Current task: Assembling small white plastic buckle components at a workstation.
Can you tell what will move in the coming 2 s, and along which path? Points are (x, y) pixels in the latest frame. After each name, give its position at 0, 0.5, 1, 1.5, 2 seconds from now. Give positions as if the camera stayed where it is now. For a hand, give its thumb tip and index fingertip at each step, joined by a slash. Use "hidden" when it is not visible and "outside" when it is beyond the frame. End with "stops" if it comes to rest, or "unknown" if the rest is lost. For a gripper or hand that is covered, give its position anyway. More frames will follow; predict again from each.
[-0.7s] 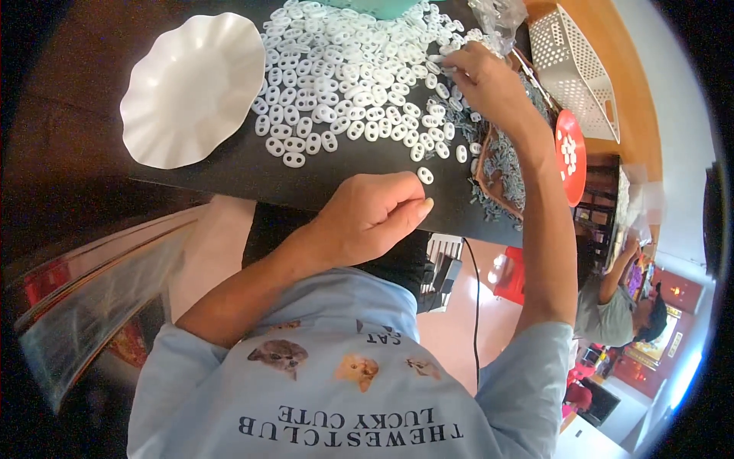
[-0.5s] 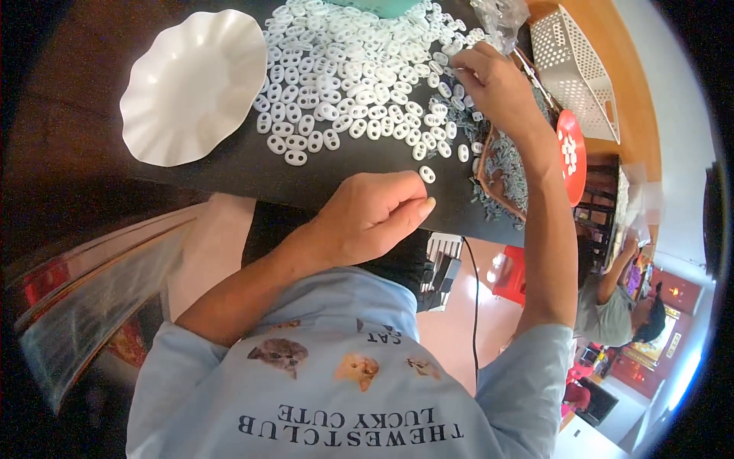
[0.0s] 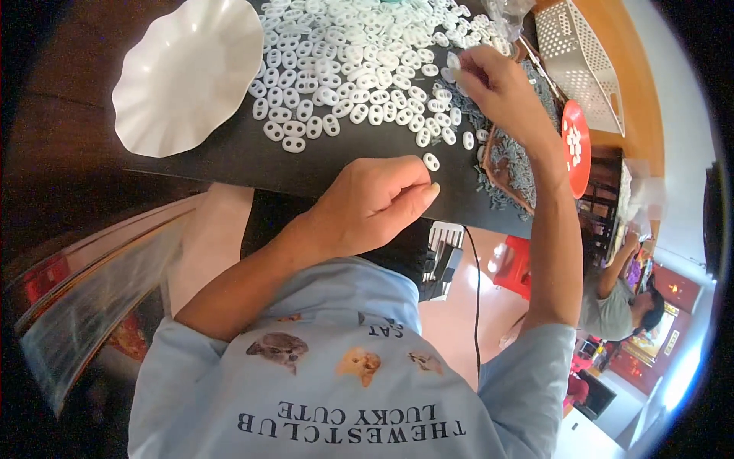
white oval plastic buckle: (453, 62) (433, 154) hidden hidden hidden
left hand: (431, 191)/(418, 198) (418, 173)/(440, 136) (414, 169)/(425, 153) (414, 169)/(423, 155) (418, 181)/(432, 152)
right hand: (462, 74)/(466, 70) (437, 165)/(433, 164) (450, 72)/(453, 66) (460, 54)/(463, 49) (440, 170)/(436, 176)

